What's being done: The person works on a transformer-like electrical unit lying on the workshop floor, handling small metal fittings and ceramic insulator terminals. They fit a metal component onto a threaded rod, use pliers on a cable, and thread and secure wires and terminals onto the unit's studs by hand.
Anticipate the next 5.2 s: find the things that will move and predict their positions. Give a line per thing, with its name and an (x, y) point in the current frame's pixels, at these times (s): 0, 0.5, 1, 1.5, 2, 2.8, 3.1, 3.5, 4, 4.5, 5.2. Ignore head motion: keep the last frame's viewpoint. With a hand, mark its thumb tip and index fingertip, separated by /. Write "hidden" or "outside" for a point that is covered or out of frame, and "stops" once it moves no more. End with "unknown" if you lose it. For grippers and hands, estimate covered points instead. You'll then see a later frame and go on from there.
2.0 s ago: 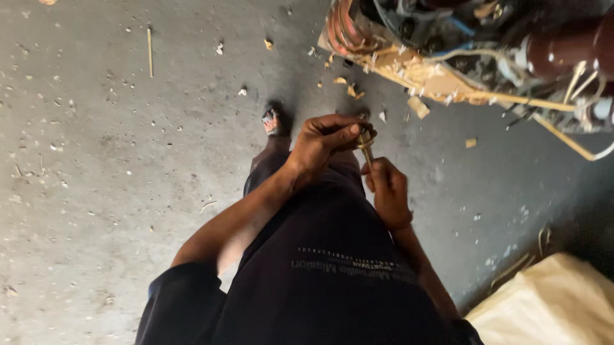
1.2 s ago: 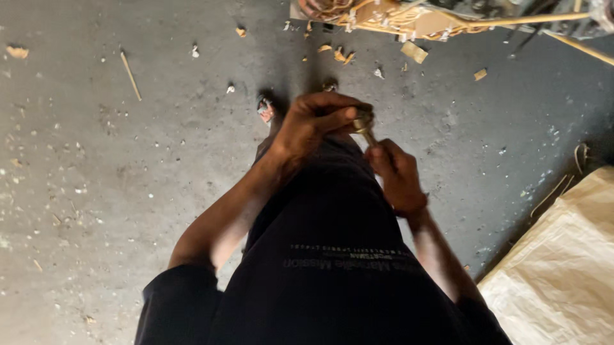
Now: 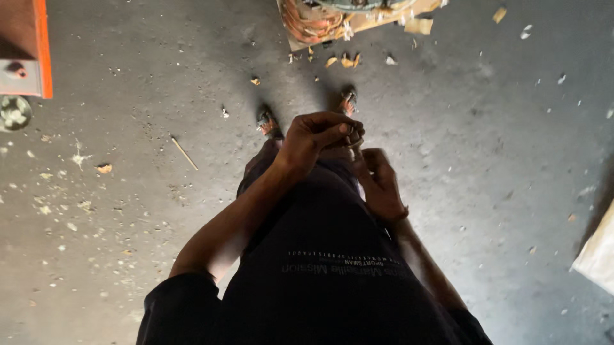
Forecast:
brass threaded terminal rod: (356, 147) (342, 146) (429, 124) (451, 113) (425, 76) (426, 103) (444, 104) (513, 42) (500, 75) (517, 40) outside
small steel bolt: (351, 128) (337, 113) (379, 103) (416, 89) (387, 72) (399, 83) (384, 78) outside outside outside outside
paper-wrapped lead wire with looped end: outside outside outside outside outside outside outside outside (454, 13) (433, 18) hidden
left hand: (345, 128)/(356, 125) (326, 113)/(336, 109) (373, 103)/(386, 99) (416, 85)/(426, 78) (384, 67)/(390, 68) (393, 81)/(399, 75) (384, 73)/(391, 75) outside outside outside outside
right hand: (358, 163)/(357, 160) (337, 159)/(342, 166) (376, 114)/(406, 130) (406, 103)/(432, 115) (395, 82)/(412, 90) (390, 102)/(414, 91) (399, 103)/(427, 93) (470, 32)/(470, 53) (474, 67)/(465, 81) (456, 28)/(464, 55) outside

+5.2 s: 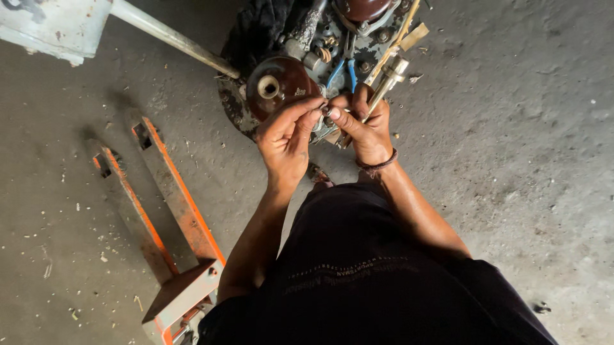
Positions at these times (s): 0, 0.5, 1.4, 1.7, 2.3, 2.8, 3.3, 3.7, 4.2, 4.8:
brass threaded terminal rod: (382, 91) (377, 90) (366, 87) (362, 83) (354, 84) (355, 80) (362, 76) (364, 78) (368, 82) (372, 78)
left hand: (315, 113)/(315, 100) (311, 111)/(314, 100) (306, 111)/(307, 98) (310, 107)/(316, 96) (306, 105)/(305, 92) (306, 94)/(306, 85) (306, 103)/(305, 89) (314, 103)/(309, 93) (320, 106)/(316, 92) (324, 104)/(322, 93)
right hand: (333, 112)/(360, 115) (326, 111)/(353, 116) (319, 113)/(348, 120) (318, 111)/(348, 116) (312, 113)/(343, 116) (313, 104)/(343, 107) (316, 108)/(345, 106) (320, 108)/(349, 109) (326, 107)/(354, 108) (328, 107)/(360, 108)

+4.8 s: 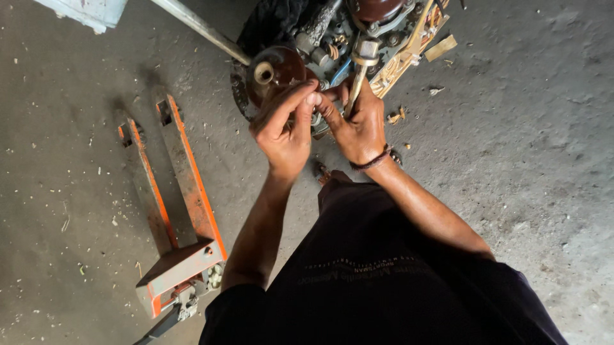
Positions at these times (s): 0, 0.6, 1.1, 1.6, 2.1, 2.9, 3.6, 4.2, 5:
brass threaded terminal rod: (360, 75) (369, 77) (424, 79) (435, 165) (441, 175) (441, 180) (443, 181) (429, 178) (417, 190)
small steel bolt: hidden (316, 98) (347, 101) (414, 135) (433, 148) (429, 152) (429, 155) (427, 157) (414, 162)
left hand: (308, 94)/(308, 83) (311, 95)/(323, 86) (339, 103)/(345, 95) (411, 141)/(420, 125) (428, 152)/(434, 141) (422, 152)/(431, 141) (423, 158)/(424, 152) (421, 154)/(422, 147) (410, 157)/(427, 158)
right hand: (313, 98)/(346, 103) (321, 98)/(347, 101) (375, 103)/(395, 108) (439, 176)/(444, 171) (433, 186)/(449, 178) (444, 191)/(447, 186) (452, 197)/(440, 212) (432, 182)/(437, 178) (435, 176)/(405, 198)

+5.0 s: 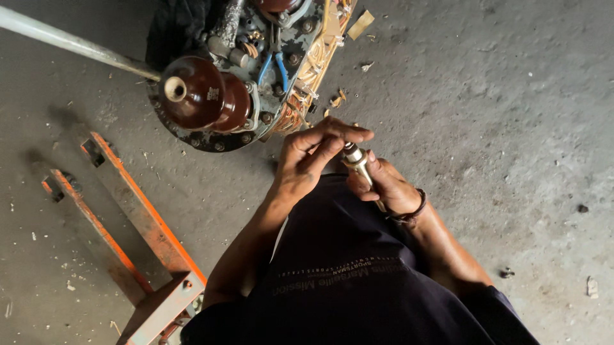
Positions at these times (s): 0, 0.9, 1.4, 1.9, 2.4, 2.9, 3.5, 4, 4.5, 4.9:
brass threaded terminal rod: (362, 171) (365, 140) (378, 134) (377, 117) (395, 100) (386, 109) (369, 130) (380, 126) (355, 107) (327, 125)
small steel bolt: (348, 146) (351, 122) (353, 114) (345, 93) (376, 68) (364, 80) hidden hidden hidden hidden
left hand: (343, 141)/(359, 139) (346, 124)/(355, 109) (347, 118)/(354, 108) (340, 99)/(348, 88) (498, 184)/(522, 168) (366, 68)/(364, 45) (349, 100)/(352, 91) (360, 98)/(360, 92) (333, 78)/(335, 72) (304, 95)/(305, 90)
right hand: (374, 153)/(353, 182) (378, 144)/(376, 151) (396, 129)/(378, 165) (404, 125)/(396, 159) (420, 118)/(402, 140) (400, 140)/(408, 133) (397, 135)/(392, 173) (405, 129)/(408, 162) (375, 127)/(385, 153) (347, 137)/(354, 171)

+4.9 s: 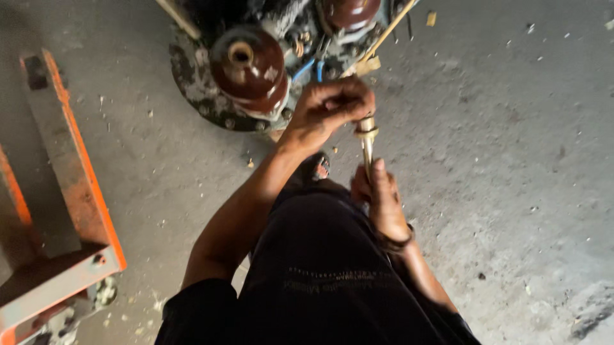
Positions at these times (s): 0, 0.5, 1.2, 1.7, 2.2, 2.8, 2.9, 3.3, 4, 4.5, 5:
brass threaded terminal rod: (367, 146) (351, 138) (309, 178) (314, 176) (360, 190) (357, 202) (356, 201) (360, 205) (341, 193) (340, 193) (341, 198)
paper-wrapped lead wire with looped end: hidden (327, 112) (315, 121) (321, 120) (345, 138) (341, 146) (339, 141) (336, 149) (316, 140) (320, 139) (320, 144)
dark metal pliers: (401, 19) (411, 7) outside (442, 7) (408, 155) (369, 179) (364, 176) (368, 176) (356, 167) (367, 165) (355, 173)
left hand: (362, 114)/(366, 110) (329, 132)/(337, 123) (315, 177)/(312, 177) (335, 188)/(335, 174) (387, 208)/(383, 184) (385, 218)/(364, 207) (385, 218)/(362, 211) (383, 215)/(375, 209) (359, 193)/(343, 170) (355, 201)/(348, 175) (361, 210)/(352, 186)
right hand: (380, 162)/(369, 192) (348, 166)/(332, 188) (374, 47)/(406, 8) (411, 78)/(405, 71) (404, 172)/(410, 159) (406, 167)/(404, 141) (394, 172)/(405, 147) (392, 155)/(403, 146) (385, 154)/(394, 143) (388, 161)/(394, 151) (381, 164)/(388, 154)

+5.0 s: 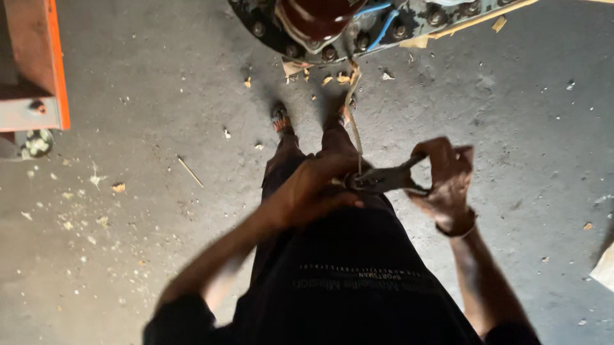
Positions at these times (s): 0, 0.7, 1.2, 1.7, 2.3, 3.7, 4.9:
brass threaded terminal rod: (343, 182) (352, 192) (352, 210) (345, 211) (351, 201) (350, 204) (352, 208)
paper-wrapped lead wire with looped end: (350, 115) (361, 117) (351, 130) (346, 133) (354, 129) (356, 134) (365, 133)
dark metal pliers: (389, 178) (393, 177) (384, 219) (382, 222) (407, 197) (389, 196) (388, 198)
left hand: (358, 204)/(361, 175) (372, 217)/(368, 203) (361, 213)/(360, 209) (359, 212)/(361, 207) (373, 214)/(353, 208) (367, 216)/(366, 208) (367, 224)/(360, 215)
right hand: (394, 162)/(408, 156) (401, 137)/(424, 126) (400, 205)/(419, 198) (402, 210)/(419, 201) (396, 208)/(399, 195) (425, 155)/(431, 159) (411, 160)/(425, 149)

